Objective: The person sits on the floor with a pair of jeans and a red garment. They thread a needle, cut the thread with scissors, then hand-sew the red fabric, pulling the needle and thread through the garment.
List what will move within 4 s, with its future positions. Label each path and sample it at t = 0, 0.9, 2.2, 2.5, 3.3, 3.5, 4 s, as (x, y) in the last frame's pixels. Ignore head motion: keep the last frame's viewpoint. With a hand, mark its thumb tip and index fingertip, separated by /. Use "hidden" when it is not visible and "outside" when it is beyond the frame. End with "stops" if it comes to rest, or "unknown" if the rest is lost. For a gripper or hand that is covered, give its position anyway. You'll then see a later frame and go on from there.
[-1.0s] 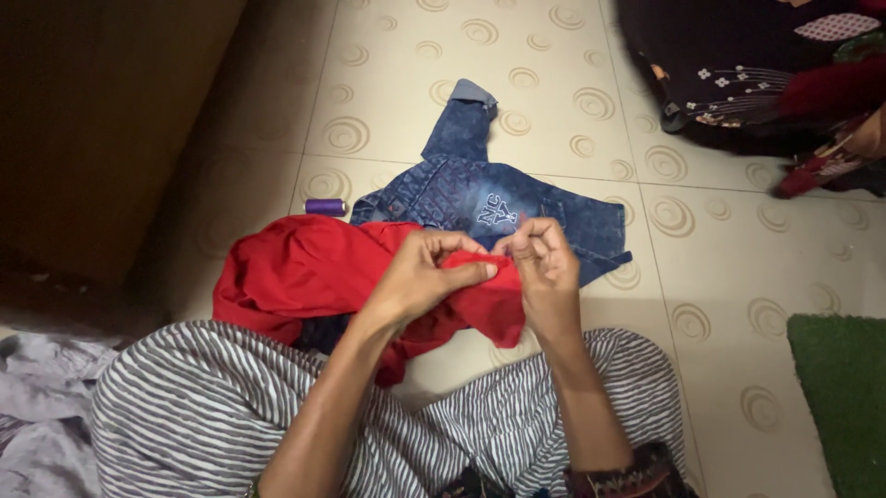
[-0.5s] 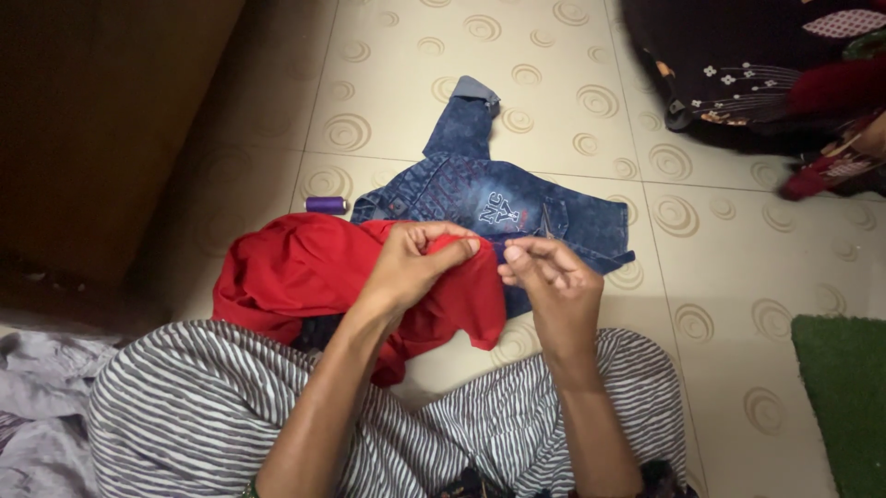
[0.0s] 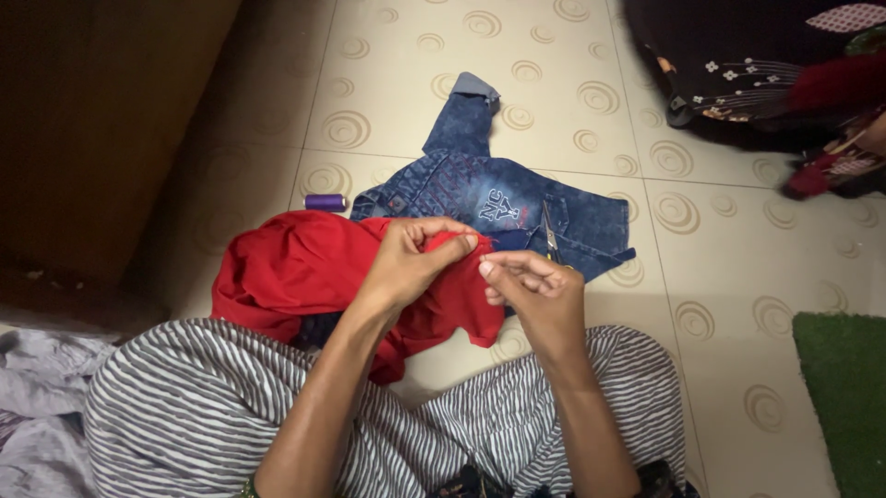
sewing needle with thread: (483, 257) (481, 255) (487, 245) (491, 218) (471, 259) (481, 257) hidden
left hand: (469, 241)/(476, 242) (468, 256)/(471, 238) (477, 254)/(481, 244) (481, 262)/(483, 250) (456, 225)/(458, 221) stops
right hand: (488, 269)/(486, 257) (489, 263)/(486, 255) (516, 232)/(500, 242) (499, 218)/(499, 242) (482, 261)/(489, 280) (486, 259)/(498, 275) (499, 256)/(510, 208)

